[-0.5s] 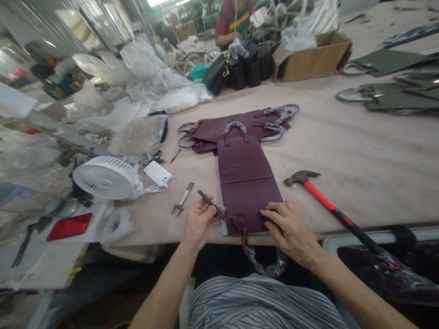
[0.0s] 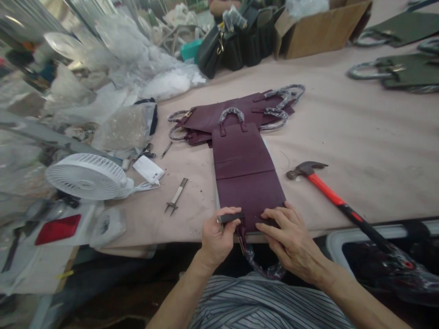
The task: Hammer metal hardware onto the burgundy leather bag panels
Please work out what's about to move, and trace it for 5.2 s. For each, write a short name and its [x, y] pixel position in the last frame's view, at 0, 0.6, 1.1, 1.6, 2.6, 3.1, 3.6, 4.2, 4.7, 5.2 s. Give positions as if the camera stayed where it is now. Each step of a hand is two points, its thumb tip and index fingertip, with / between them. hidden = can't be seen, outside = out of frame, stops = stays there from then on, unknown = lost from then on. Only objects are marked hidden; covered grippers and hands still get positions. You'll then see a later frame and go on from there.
dark metal punch: [230, 218] [239, 224] [238, 222] [241, 216] [247, 216] [252, 211] [254, 211] [249, 215] [248, 219] [246, 220]
claw hammer with red and black handle: [340, 203] [340, 203] [340, 203] [340, 203] [337, 202] [377, 211] outside [330, 191] [335, 199] [335, 199]
left hand: [236, 218]/[236, 212] [245, 224]/[248, 219] [244, 222]/[248, 218] [245, 218]/[252, 215] [250, 218]/[255, 214] [252, 217]/[257, 214] [252, 217]/[257, 214] [252, 220]/[255, 215] [253, 220]/[256, 216] [249, 219]/[253, 217]
right hand: [271, 232]/[256, 228] [271, 233]/[255, 226] [271, 233]/[255, 226] [272, 234]/[256, 227] [337, 207]/[342, 208] [361, 217]/[350, 227] [411, 278]/[400, 287] [320, 194]/[321, 185] [267, 221]/[266, 198] [267, 220]/[266, 198]

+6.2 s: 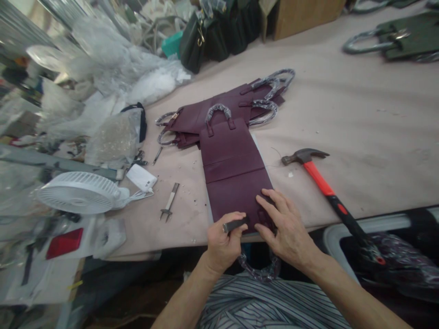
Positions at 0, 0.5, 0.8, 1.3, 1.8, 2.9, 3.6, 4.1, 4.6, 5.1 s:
dark metal punch: [235, 224] [236, 224] [241, 227] [243, 222] [246, 221] [252, 213] [248, 216] [248, 217] [186, 191] [193, 200]
claw hammer with red and black handle: [330, 194] [330, 194] [330, 194] [330, 194] [331, 194] hidden [354, 207] [320, 193] stops
left hand: [242, 223]/[244, 220] [242, 223]/[245, 222] [245, 224]/[250, 221] [247, 222]/[252, 219] [249, 222]/[253, 219] [249, 219]/[254, 218] [251, 221]/[254, 217] [248, 217]/[251, 216] [189, 192]/[192, 191] [170, 196]/[173, 191]
right hand: [259, 221]/[256, 197] [260, 221]/[256, 198] [260, 221]/[256, 198] [259, 222]/[256, 198] [330, 205]/[334, 196] unknown

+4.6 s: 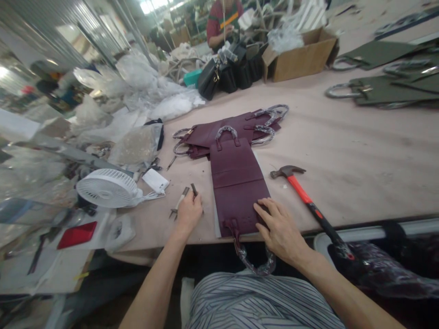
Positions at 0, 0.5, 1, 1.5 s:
dark metal punch: [195, 194] [200, 204] [200, 204] [200, 198]
left hand: [198, 196]/[200, 195] [181, 198]/[183, 194] [186, 199]/[184, 197] [200, 202]/[196, 203]

